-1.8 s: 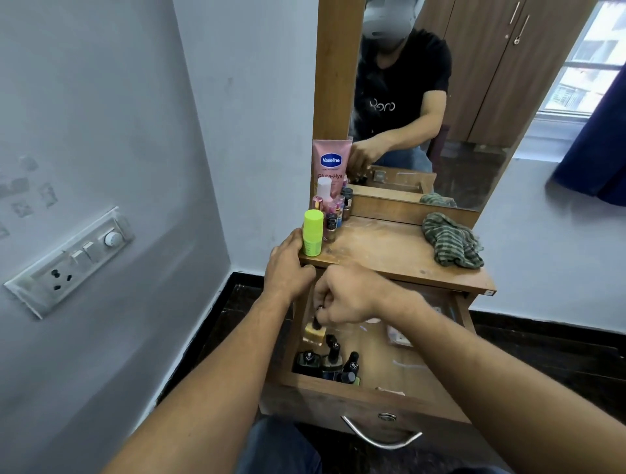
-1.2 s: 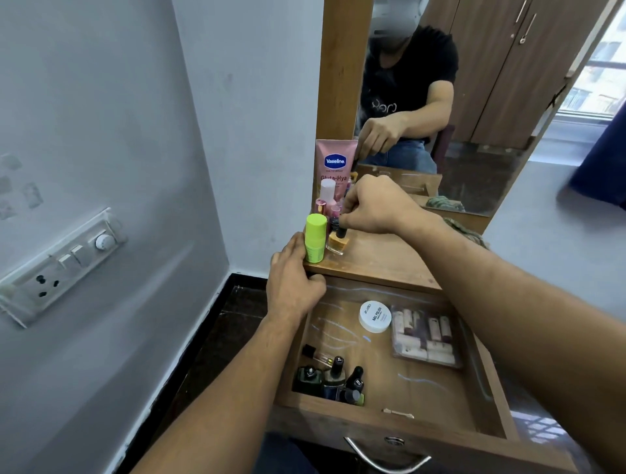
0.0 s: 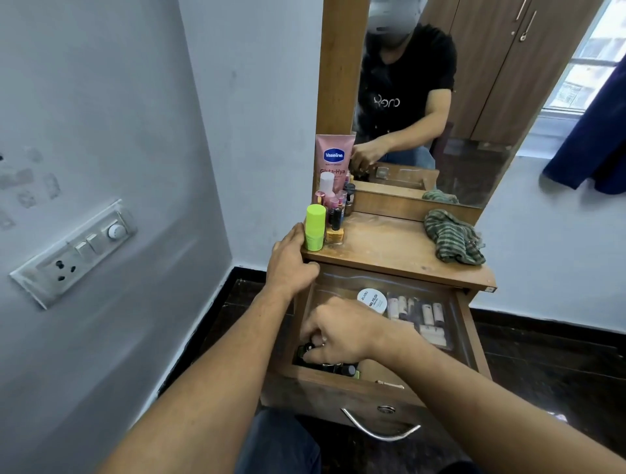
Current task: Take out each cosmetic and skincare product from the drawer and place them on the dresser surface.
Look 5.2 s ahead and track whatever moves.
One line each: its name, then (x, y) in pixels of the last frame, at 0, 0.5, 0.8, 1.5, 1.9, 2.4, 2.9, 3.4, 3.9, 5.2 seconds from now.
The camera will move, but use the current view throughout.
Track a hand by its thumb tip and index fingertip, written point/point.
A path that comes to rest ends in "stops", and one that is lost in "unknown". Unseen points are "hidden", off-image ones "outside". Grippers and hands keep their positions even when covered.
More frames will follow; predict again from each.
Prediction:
green glass perfume bottle: (304, 356) (322, 319) (339, 246) (333, 236) stops
beige square nail polish bottle: (333, 355) (333, 355) (333, 355) (333, 355) (333, 355) (333, 354) (382, 241) (363, 204) stops
dark red nail polish bottle: (352, 358) (352, 358) (352, 358) (352, 358) (352, 358) (352, 358) (352, 358) (352, 358) (352, 358) (356, 324)
right hand: (304, 352)/(302, 343) (326, 299)/(328, 297) (343, 227)/(346, 227) (333, 217)/(333, 214) (347, 241)/(348, 233) (339, 343)/(339, 339) (384, 228)/(387, 225) (369, 193)/(371, 194) (369, 194)/(367, 194) (365, 315)/(353, 312)

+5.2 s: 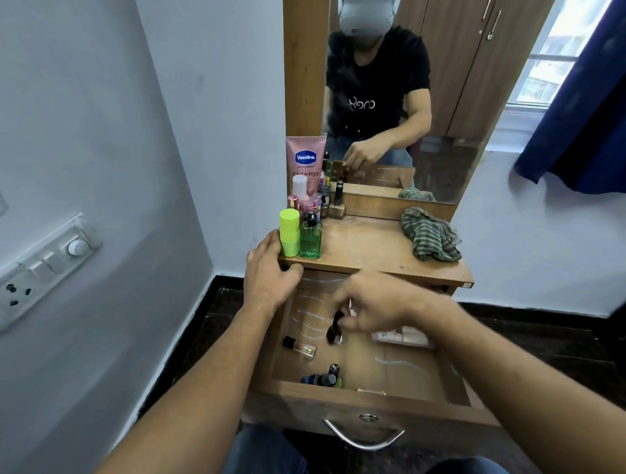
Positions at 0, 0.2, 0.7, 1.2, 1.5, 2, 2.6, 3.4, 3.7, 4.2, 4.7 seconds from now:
green glass perfume bottle: (310, 238) (310, 238) (310, 238) (310, 238) (310, 238) (308, 252) (350, 236) (329, 215) (328, 217) (324, 214) (322, 214)
dark red nail polish bottle: (335, 330) (347, 248) (331, 212) stops
right hand: (343, 320)/(331, 318) (356, 238)/(346, 235) (338, 200)/(328, 198) (340, 197)/(334, 191) (334, 253)/(324, 250) (314, 272)/(319, 237) (350, 247)/(358, 235) (320, 223)/(337, 224) (326, 231)/(331, 223) (323, 230)/(329, 221) (343, 342)/(318, 337)

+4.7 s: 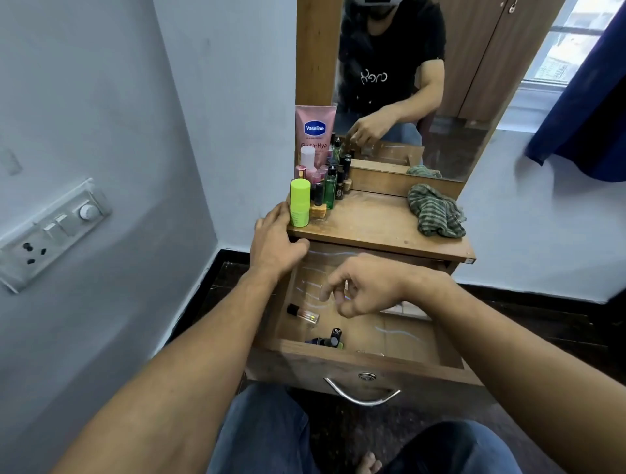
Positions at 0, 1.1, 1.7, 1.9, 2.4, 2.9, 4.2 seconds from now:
lime green nail polish bottle: (335, 342) (324, 219) (318, 215) stops
small blue spray bottle: (317, 342) (317, 342) (317, 342) (317, 342) (317, 342) (328, 325) (350, 191)
right hand: (346, 308)/(322, 303) (334, 214)/(325, 206) (327, 206)/(314, 196) (335, 201)/(322, 183) (345, 333)/(338, 324) (338, 328)/(336, 321) (345, 198)/(350, 192)

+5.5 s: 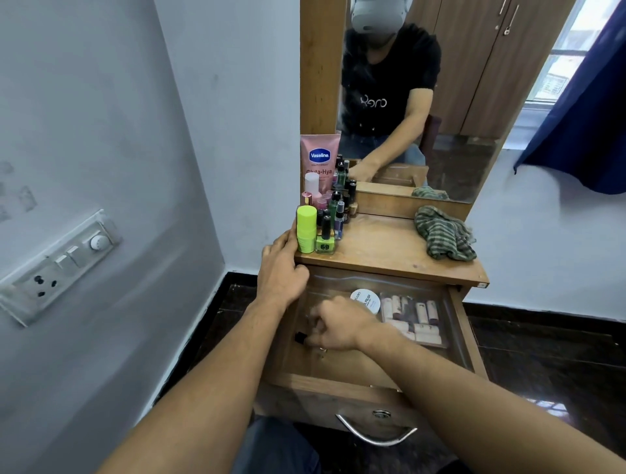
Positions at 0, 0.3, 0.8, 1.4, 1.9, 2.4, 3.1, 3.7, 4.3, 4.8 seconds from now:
clear roll-on vial with black cap: (310, 343) (304, 333) (361, 219) (348, 215) stops
clear plastic case of cosmetic tubes: (412, 320) (412, 320) (412, 320) (412, 320) (412, 320) (425, 328) (411, 353) (422, 310) (405, 258) (403, 243)
left hand: (293, 269)/(293, 226) (291, 267)/(292, 224) (293, 267)/(293, 227) (299, 272)/(295, 226) (295, 271)/(292, 227) (345, 306)/(338, 288) (378, 337)/(361, 335) (396, 318)/(374, 311) (390, 278)/(375, 266) (377, 258)/(372, 249)
right hand: (308, 339)/(318, 332) (311, 335)/(311, 330) (359, 216)/(363, 218) (345, 215)/(347, 211) (386, 305)/(395, 314) (383, 349)/(399, 316) (395, 348)/(411, 345) (417, 331)/(417, 299) (411, 279)/(415, 258) (408, 262)/(414, 243)

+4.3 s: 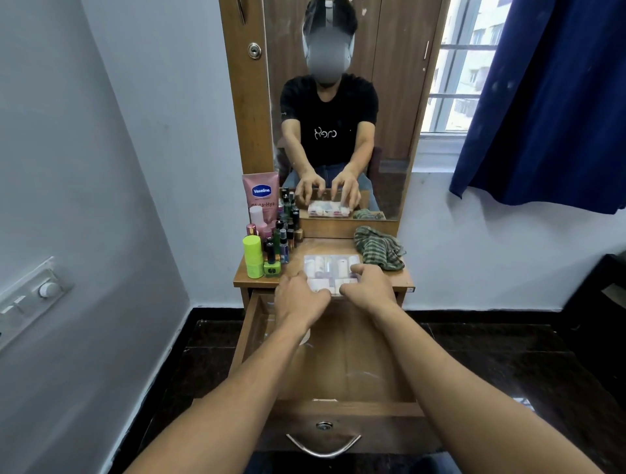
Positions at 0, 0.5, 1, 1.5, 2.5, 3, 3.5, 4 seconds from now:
clear plastic case of cosmetic tubes: (331, 273) (333, 261) (332, 250) stops
round white cream jar: (305, 337) hidden hidden hidden hidden (297, 324) (301, 324) (322, 298)
left hand: (326, 292)/(317, 284) (317, 276)/(313, 268) (315, 261)/(312, 259) (309, 259)/(308, 263) (298, 309)/(296, 299) (290, 328)/(282, 324) (295, 329)/(293, 325) (313, 300)/(305, 285)
right hand: (346, 291)/(351, 272) (345, 277)/(350, 260) (344, 262)/(347, 250) (343, 260)/(346, 245) (328, 327)/(325, 325) (302, 329)/(305, 329) (303, 338)/(300, 331) (320, 306)/(327, 299)

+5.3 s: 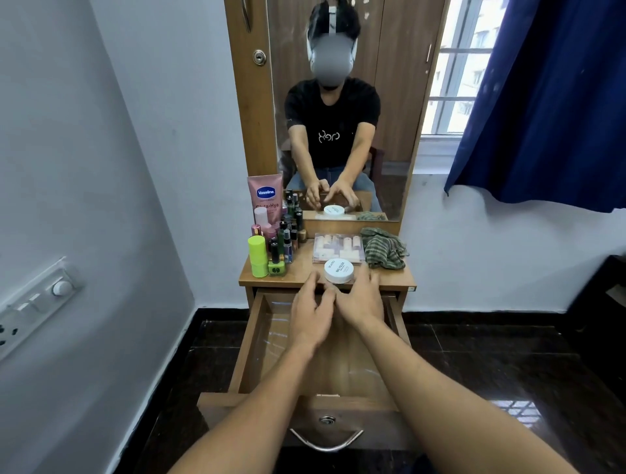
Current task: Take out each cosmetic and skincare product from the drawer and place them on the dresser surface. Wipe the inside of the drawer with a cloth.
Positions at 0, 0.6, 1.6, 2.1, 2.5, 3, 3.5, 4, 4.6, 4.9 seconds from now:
green striped cloth: (383, 248) (383, 248) (373, 238) (395, 249) (378, 284) (367, 351) (348, 324) (339, 339) (330, 332) (315, 330)
left hand: (334, 288)/(320, 271) (322, 320)/(314, 298) (333, 342)/(327, 349) (327, 341)/(321, 347) (328, 337)/(321, 346) (304, 356)/(290, 356) (299, 351)/(289, 361) (269, 325)/(274, 330) (247, 321)/(259, 329) (246, 320)/(259, 330)
right hand: (328, 284)/(363, 262) (335, 323)/(337, 307) (379, 248)/(387, 248) (397, 236)/(396, 249) (387, 265)/(367, 267) (358, 343)/(365, 335) (344, 321)/(359, 304) (316, 342)/(326, 320) (312, 345)/(316, 318) (296, 345)/(302, 319)

